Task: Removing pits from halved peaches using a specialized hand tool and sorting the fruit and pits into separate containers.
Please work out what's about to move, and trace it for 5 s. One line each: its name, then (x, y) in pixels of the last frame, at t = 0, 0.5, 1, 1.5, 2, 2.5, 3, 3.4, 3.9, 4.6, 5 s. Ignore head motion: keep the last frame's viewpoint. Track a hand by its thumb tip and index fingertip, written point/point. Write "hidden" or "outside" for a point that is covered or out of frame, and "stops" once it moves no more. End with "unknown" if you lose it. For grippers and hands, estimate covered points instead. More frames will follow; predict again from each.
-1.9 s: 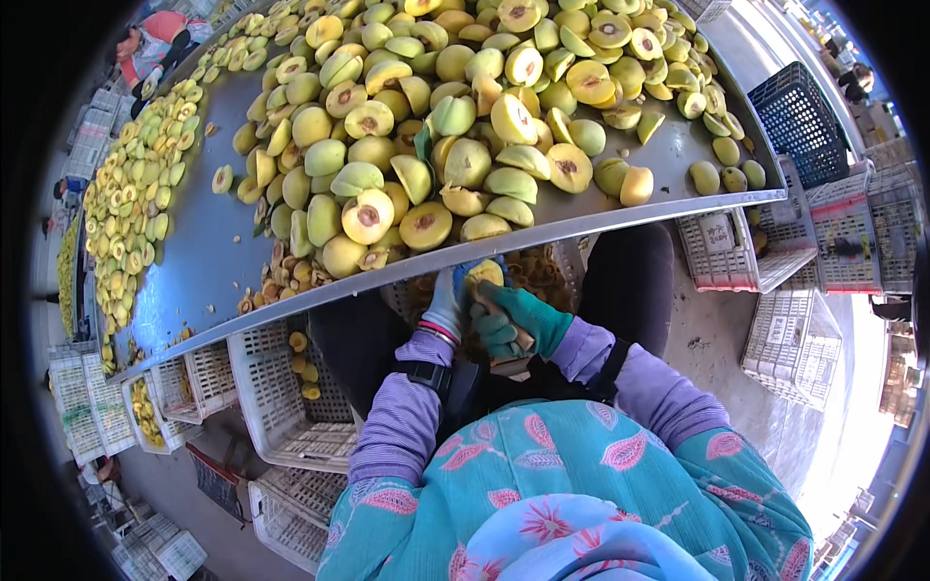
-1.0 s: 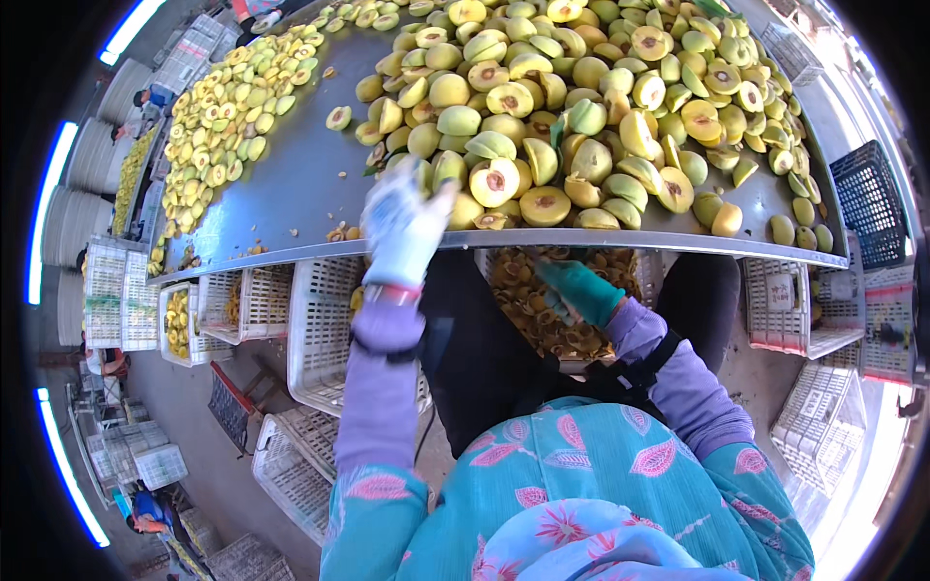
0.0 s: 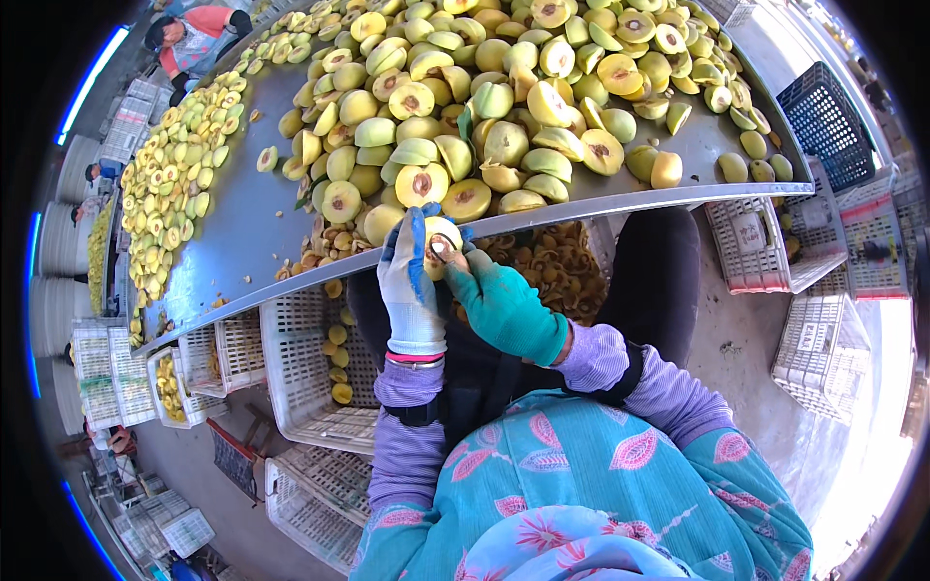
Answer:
wooden-handled pitting tool: (455, 260) (453, 262) (451, 266) (496, 318) (459, 330) (475, 213) (434, 246) (474, 231) (509, 259) hidden hidden
yellow-green peach half: (439, 244) (444, 239) (442, 242) (484, 238) (377, 305) hidden hidden hidden hidden hidden hidden
yellow peach half with reddish centre: (421, 184) (421, 184) (421, 184) (421, 184) (421, 184) (388, 187) (384, 317) (465, 262) (511, 282) (521, 292) (519, 289)
left hand: (443, 230)/(427, 206) (425, 212)/(433, 204) (428, 223)/(433, 209) (449, 208)/(468, 221) (355, 288)/(359, 280) (391, 198)/(370, 182) (415, 317)/(374, 266) (324, 391)/(328, 396) (353, 379)/(348, 383) (348, 360)/(340, 366) (339, 366)/(336, 374)
right hand: (446, 269)/(465, 271) (449, 273)/(455, 269) (454, 271)/(455, 273) (474, 264)/(477, 301) (450, 292)/(456, 334) (457, 230)/(460, 229) (424, 273)/(408, 238) (458, 247)/(466, 240) (486, 268)/(505, 259) (498, 272)/(511, 274) (498, 268)/(510, 269)

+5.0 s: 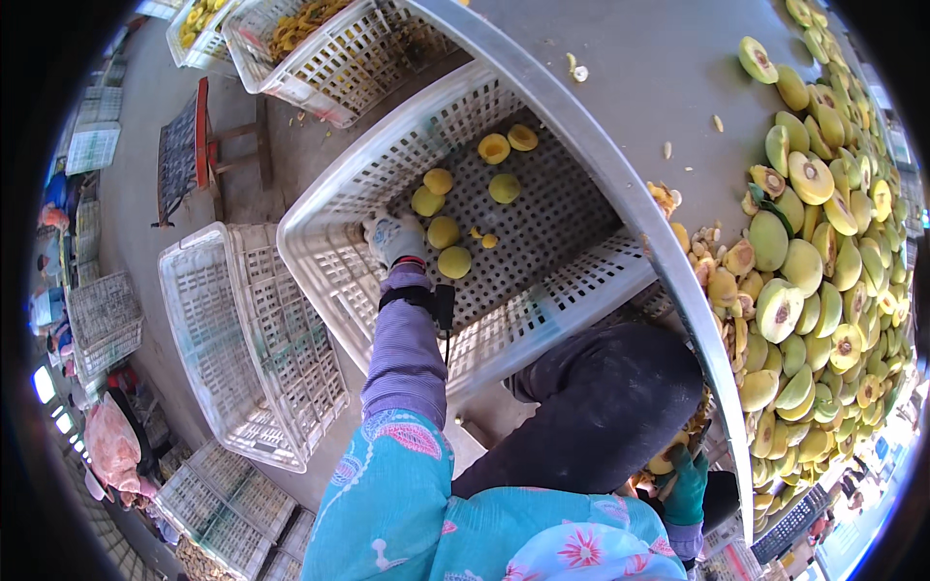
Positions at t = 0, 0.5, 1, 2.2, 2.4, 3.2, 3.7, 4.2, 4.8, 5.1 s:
wooden-handled pitting tool: hidden hidden hidden hidden hidden hidden (716, 504) (723, 494) (722, 501) (696, 496)
yellow peach half with reddish centre: (661, 462) (662, 470) (667, 447) hidden hidden (731, 522) (733, 516) (728, 519) (713, 511) (722, 509)
left hand: (402, 209)/(385, 206) (522, 138)/(520, 128) (487, 184)/(499, 188) (612, 408)/(609, 389) (638, 398)/(636, 380) (739, 484)/(754, 461) (734, 462)/(750, 441) (730, 484)/(732, 469) (704, 479)/(727, 431) (709, 475)/(736, 431)
right hand: (680, 446)/(674, 442) (674, 446)/(669, 439) (675, 448)/(671, 451) (625, 426)/(625, 413) (640, 404)/(647, 389) (714, 459)/(733, 444) (704, 515)/(714, 505) (706, 503)/(716, 480) (711, 510)/(717, 497) (693, 501)/(698, 495)

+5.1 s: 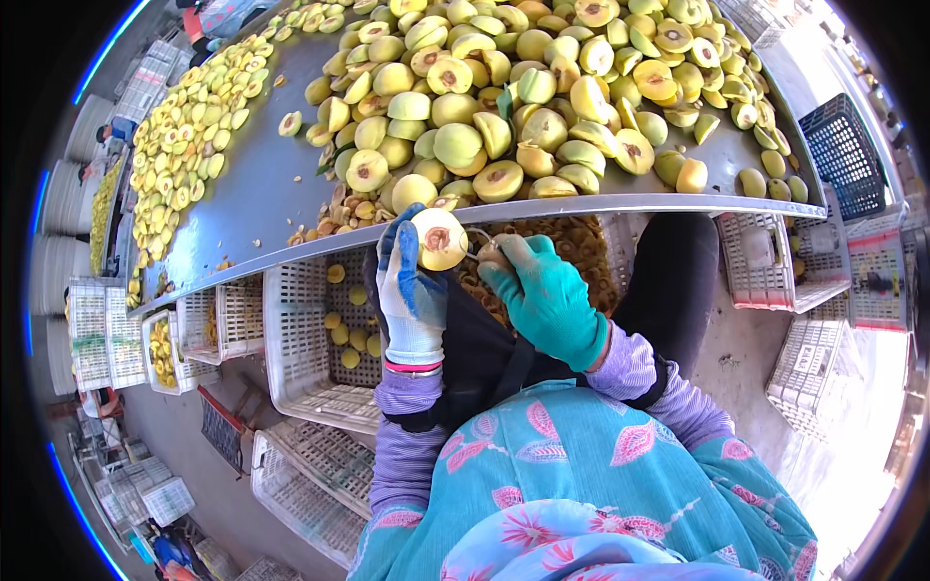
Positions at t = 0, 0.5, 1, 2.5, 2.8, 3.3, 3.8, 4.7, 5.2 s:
wooden-handled pitting tool: (491, 257) (480, 271) (490, 323) hidden (547, 298) (528, 233) (499, 227) (496, 241) (504, 299)
yellow peach half with reddish centre: (437, 238) (462, 257) (474, 261) hidden hidden hidden hidden hidden hidden
round yellow peach half: (414, 193) (414, 193) (414, 193) (414, 193) (414, 193) (414, 177) (475, 213) (489, 217) (506, 230)
left hand: (445, 239)/(411, 206) (453, 234)/(448, 213) (445, 228)/(458, 220) (369, 312)/(363, 315) (296, 286)/(304, 292) (401, 163)/(410, 155) (426, 181)/(467, 169) (466, 195)/(459, 174) (481, 183)/(492, 191)
right hand: (490, 263)/(505, 254) (477, 276)/(482, 278) (480, 276)/(466, 321) (549, 254)/(548, 288) (531, 269)/(541, 310) (517, 187)/(515, 232) (502, 228)/(508, 237) (493, 259)/(492, 231) (503, 238)/(479, 283)

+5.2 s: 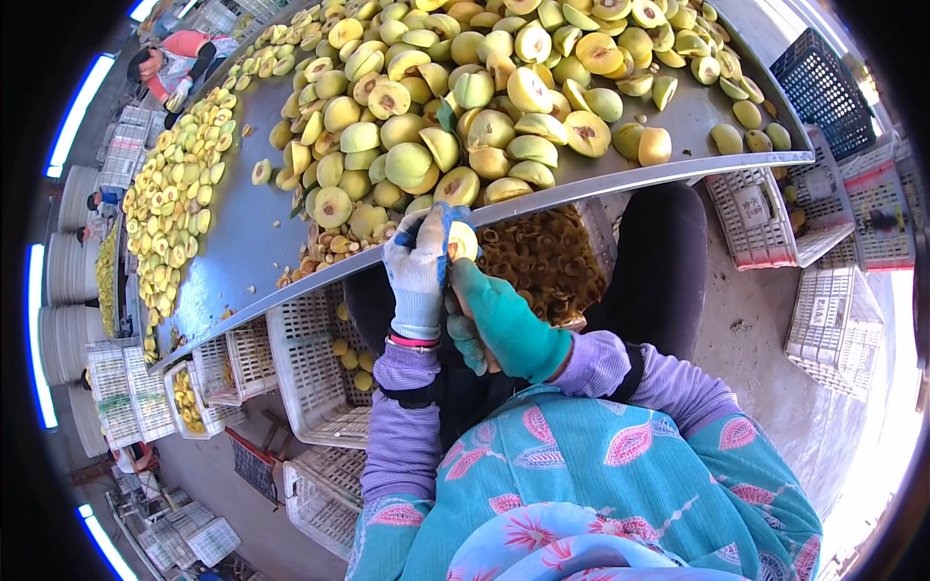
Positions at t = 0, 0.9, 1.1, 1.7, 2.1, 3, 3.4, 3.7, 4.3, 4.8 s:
wooden-handled pitting tool: (468, 312) (484, 301) (448, 224) (428, 228) (429, 254) (433, 267) (439, 255) (437, 262) (456, 288) (474, 299)
pale green peach half: (331, 208) (326, 209) (329, 212) (389, 234) (405, 247) (407, 248) (417, 248) (429, 242) (448, 221) (451, 236)
left hand: (428, 202)/(444, 207) (340, 206)/(316, 189) (333, 190)/(324, 181) (374, 222)/(377, 204) (427, 234)/(392, 211) (405, 236)/(394, 211) (420, 230)/(406, 207) (414, 226)/(405, 204) (427, 179)/(449, 188) (421, 196)/(460, 201)
right hand: (455, 253)/(443, 301) (464, 260)/(468, 300) (435, 227)/(443, 241) (424, 234)/(438, 234) (429, 258)/(438, 255) (434, 263)/(442, 264) (436, 258)/(443, 253) (436, 271)/(427, 259) (446, 227)/(439, 277) (454, 235)/(448, 286)

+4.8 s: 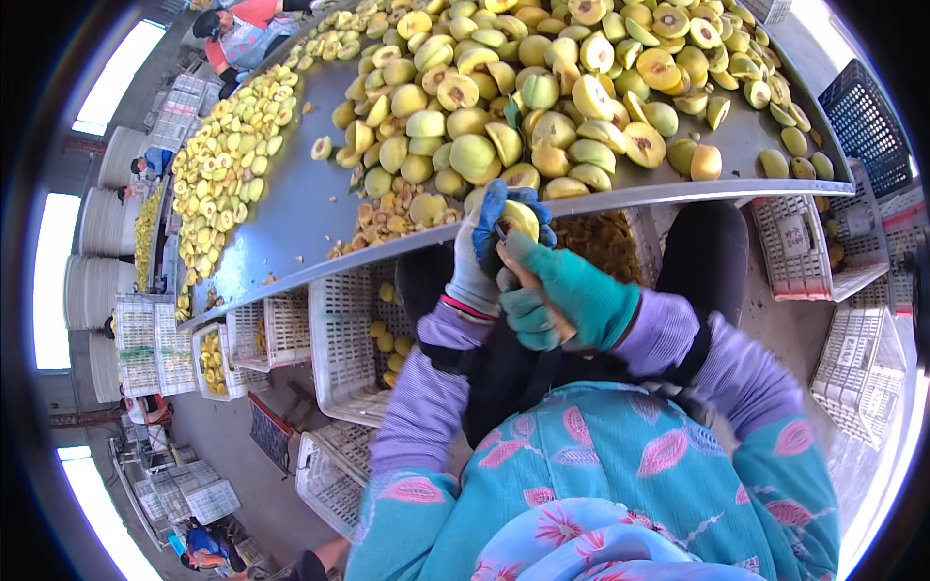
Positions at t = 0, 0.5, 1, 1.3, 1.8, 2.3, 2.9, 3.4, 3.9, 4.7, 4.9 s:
wooden-handled pitting tool: (532, 285) (534, 296) (524, 249) (487, 233) (495, 243) (505, 245) (519, 252) (536, 295) (381, 201) (458, 177) (532, 195)
yellow-green peach half: (427, 209) (432, 202) (452, 194) (432, 202) (477, 229) (498, 224) (514, 234) (511, 241) hidden hidden hidden
heap of peach pits and scraps: (385, 218) (385, 218) (385, 218) (385, 218) (385, 218) (385, 218) (385, 218) (385, 218) (368, 231) (444, 221) (509, 253)
left hand: (492, 182)/(527, 193) (439, 197)/(410, 193) (471, 196)/(436, 173) (421, 187)/(420, 178) (473, 215)/(471, 195) (465, 196)/(484, 189) (522, 210)/(521, 209) (483, 208)/(510, 215) (363, 223)/(357, 228) (421, 187)/(426, 175) (460, 206)/(458, 196)
right hand: (520, 223)/(509, 269) (523, 259)/(523, 288) (513, 223)/(511, 253) (490, 230)/(500, 228) (492, 245)/(501, 252) (507, 256)/(499, 251) (520, 239)/(518, 284) (523, 250)/(515, 294) (380, 222)/(392, 211) (449, 181)/(452, 190) (541, 222)/(539, 208)

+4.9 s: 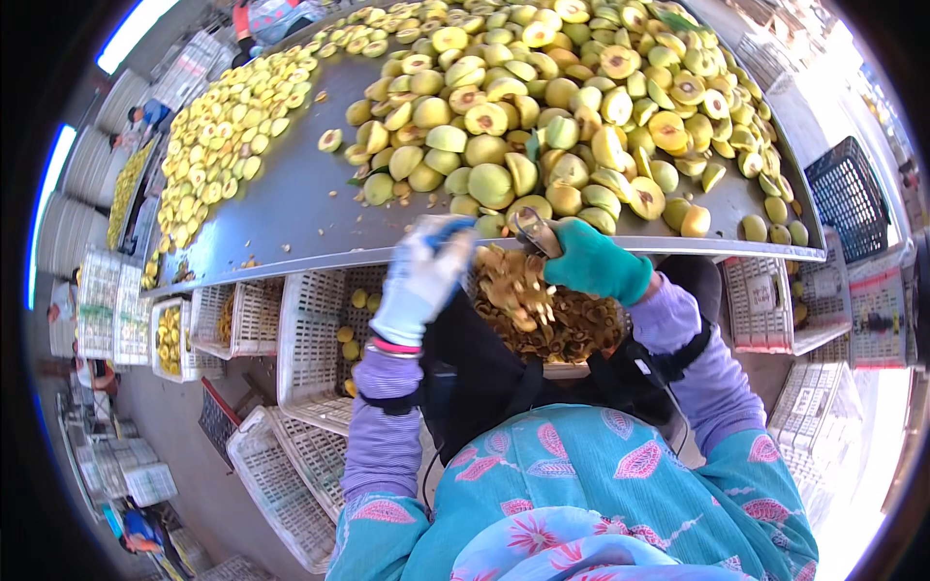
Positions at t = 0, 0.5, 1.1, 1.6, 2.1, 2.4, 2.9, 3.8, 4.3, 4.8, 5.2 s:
wooden-handled pitting tool: (538, 232) (579, 270) (566, 246) (555, 233) (529, 254) (519, 263) (532, 321) (550, 314) (494, 264) (490, 270) (512, 307)
dark yellow peach half: (529, 209) (529, 209) (518, 217) (521, 217) (514, 239) (513, 244) (519, 259) hidden hidden hidden hidden
round green peach half: (490, 183) (490, 183) (490, 183) (490, 183) (490, 183) (490, 183) (490, 183) (478, 178) (472, 249) (485, 251) (449, 265)
heap of peach pits and scraps: (514, 285) (526, 300) hidden hidden hidden hidden hidden hidden hidden hidden hidden
left hand: (469, 233)/(465, 223) (478, 239)/(466, 227) (514, 209)/(500, 192) (518, 191)/(522, 188) (510, 212)/(504, 198) (501, 209)/(502, 200) (497, 221)/(509, 226) (482, 188)/(484, 150) (476, 227)/(469, 210) (465, 222)/(473, 217) (437, 236)/(449, 234)
right hand: (544, 259)/(542, 245) (561, 280)/(549, 273) (550, 251)/(572, 240) (556, 230)/(562, 233) (529, 259)/(536, 263) (520, 257)/(513, 282) (528, 269)/(508, 310) (539, 280)/(530, 312) (486, 268)/(502, 270) (490, 280)/(484, 265) (514, 268)/(514, 309)

